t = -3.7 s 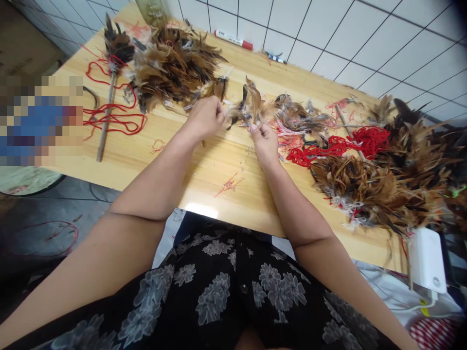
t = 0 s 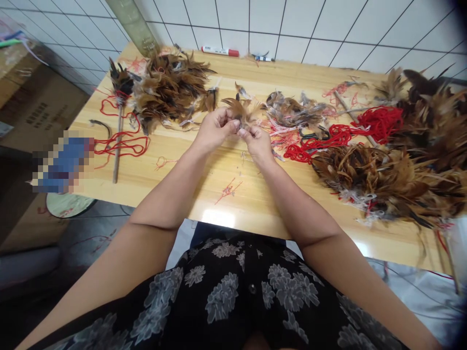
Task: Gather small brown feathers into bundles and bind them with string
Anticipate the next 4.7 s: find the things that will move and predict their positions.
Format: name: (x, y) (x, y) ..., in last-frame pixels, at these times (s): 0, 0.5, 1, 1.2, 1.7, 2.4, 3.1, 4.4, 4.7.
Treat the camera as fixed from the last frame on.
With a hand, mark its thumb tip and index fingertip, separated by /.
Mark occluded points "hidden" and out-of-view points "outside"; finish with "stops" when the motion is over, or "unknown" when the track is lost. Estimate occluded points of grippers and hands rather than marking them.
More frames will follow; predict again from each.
small bundle of brown feathers: (240, 113) (268, 99) (266, 98) (265, 99) (261, 100) (245, 110) (257, 102) (245, 117) (260, 104)
small brown feather: hidden hidden hidden (237, 111) (225, 108) hidden hidden hidden hidden
left hand: (243, 122)/(232, 122) (225, 133)/(222, 127) (227, 111)/(217, 113) (240, 123)/(231, 121) (223, 107)/(216, 115) (250, 124)/(234, 128) (233, 119)/(225, 122) (237, 117)/(227, 119) (233, 121)/(222, 123)
right hand: (229, 122)/(239, 136) (255, 106)/(250, 126) (253, 107)/(247, 124) (252, 105)/(247, 124) (248, 109)/(247, 126) (229, 121)/(243, 135) (244, 108)/(247, 129) (238, 129)/(245, 138) (246, 118)/(252, 132)

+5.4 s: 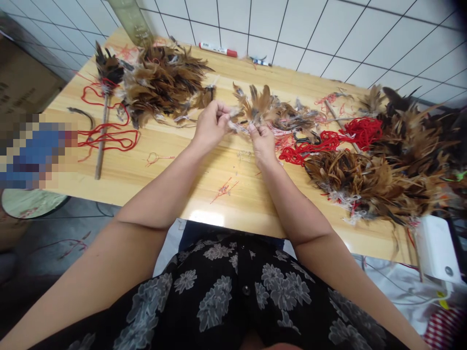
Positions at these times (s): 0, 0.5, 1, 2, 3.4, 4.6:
small bundle of brown feathers: (258, 107) (246, 110) (244, 112) (258, 106) (245, 113) (239, 117)
left hand: (234, 112)/(226, 115) (238, 130)/(238, 130) (239, 130)/(236, 127) (228, 131)/(222, 128) (247, 131)/(236, 129) (250, 135)/(238, 127)
right hand: (242, 120)/(246, 131) (237, 126)/(245, 136) (236, 128)/(244, 138) (244, 116)/(247, 131) (238, 132)/(242, 139) (236, 136)/(238, 142)

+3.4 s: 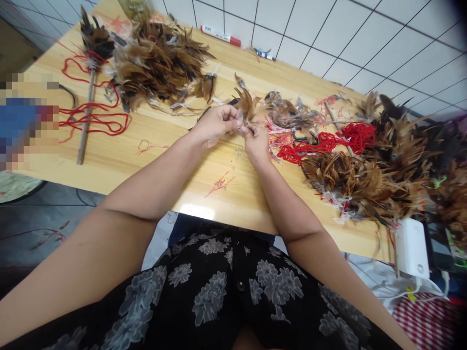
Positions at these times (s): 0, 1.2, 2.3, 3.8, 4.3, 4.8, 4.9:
small bundle of brown feathers: (246, 107) (239, 110) (256, 98) (245, 107) (252, 100) (242, 111) (243, 114)
left hand: (247, 126)/(236, 122) (249, 130)/(238, 120) (232, 85)/(216, 96) (244, 110)/(229, 111) (215, 95)/(207, 89) (242, 127)/(237, 126) (242, 128)/(237, 128)
right hand: (237, 126)/(241, 133) (234, 130)/(236, 136) (252, 108)/(245, 125) unknown

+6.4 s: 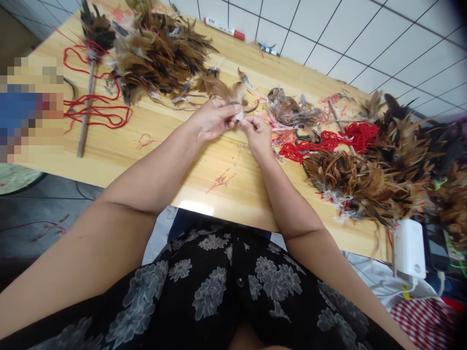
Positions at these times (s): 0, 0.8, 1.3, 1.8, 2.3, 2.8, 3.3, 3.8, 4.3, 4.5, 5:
small bundle of brown feathers: (231, 97) (240, 101) (243, 98) (227, 93) (256, 117) (235, 96) (239, 105) (234, 102) (233, 107) (233, 108) (278, 92)
left hand: (248, 110)/(234, 113) (250, 122)/(233, 112) (255, 122)/(241, 120) (258, 105)/(246, 111) (265, 141)/(263, 131) (246, 120)/(244, 115) (256, 131)/(246, 122) (255, 123)/(240, 113) (250, 129)/(236, 118) (251, 127)/(239, 116) unknown
right hand: (233, 114)/(236, 125) (228, 115)/(238, 127) (228, 112)/(240, 128) (263, 92)/(251, 103) (269, 96)/(251, 109) (237, 106)/(242, 119) (235, 128)/(245, 135) (229, 119)/(240, 130) (228, 126)/(235, 134) (230, 120)/(240, 131) (256, 114)/(265, 116)

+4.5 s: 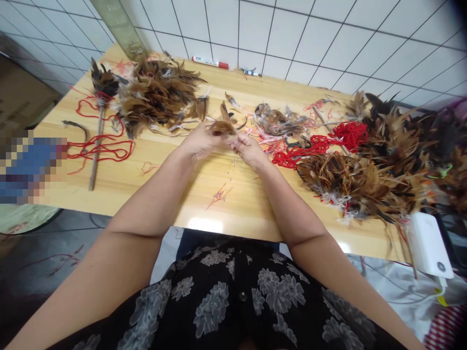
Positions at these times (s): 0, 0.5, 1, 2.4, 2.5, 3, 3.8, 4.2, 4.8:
small bundle of brown feathers: (223, 127) (262, 108) (259, 108) (254, 107) (254, 105) (251, 107) (236, 112) (234, 113) (233, 116)
small brown feather: hidden hidden hidden (222, 125) (221, 126) (211, 97) hidden hidden hidden
right hand: (222, 138)/(232, 146) (246, 129)/(254, 130) (243, 129)/(252, 131) (246, 128)/(250, 130) (245, 129)/(249, 131) (242, 128)/(248, 132) (225, 122)/(236, 136) (224, 122)/(236, 138) (225, 134)/(232, 140)

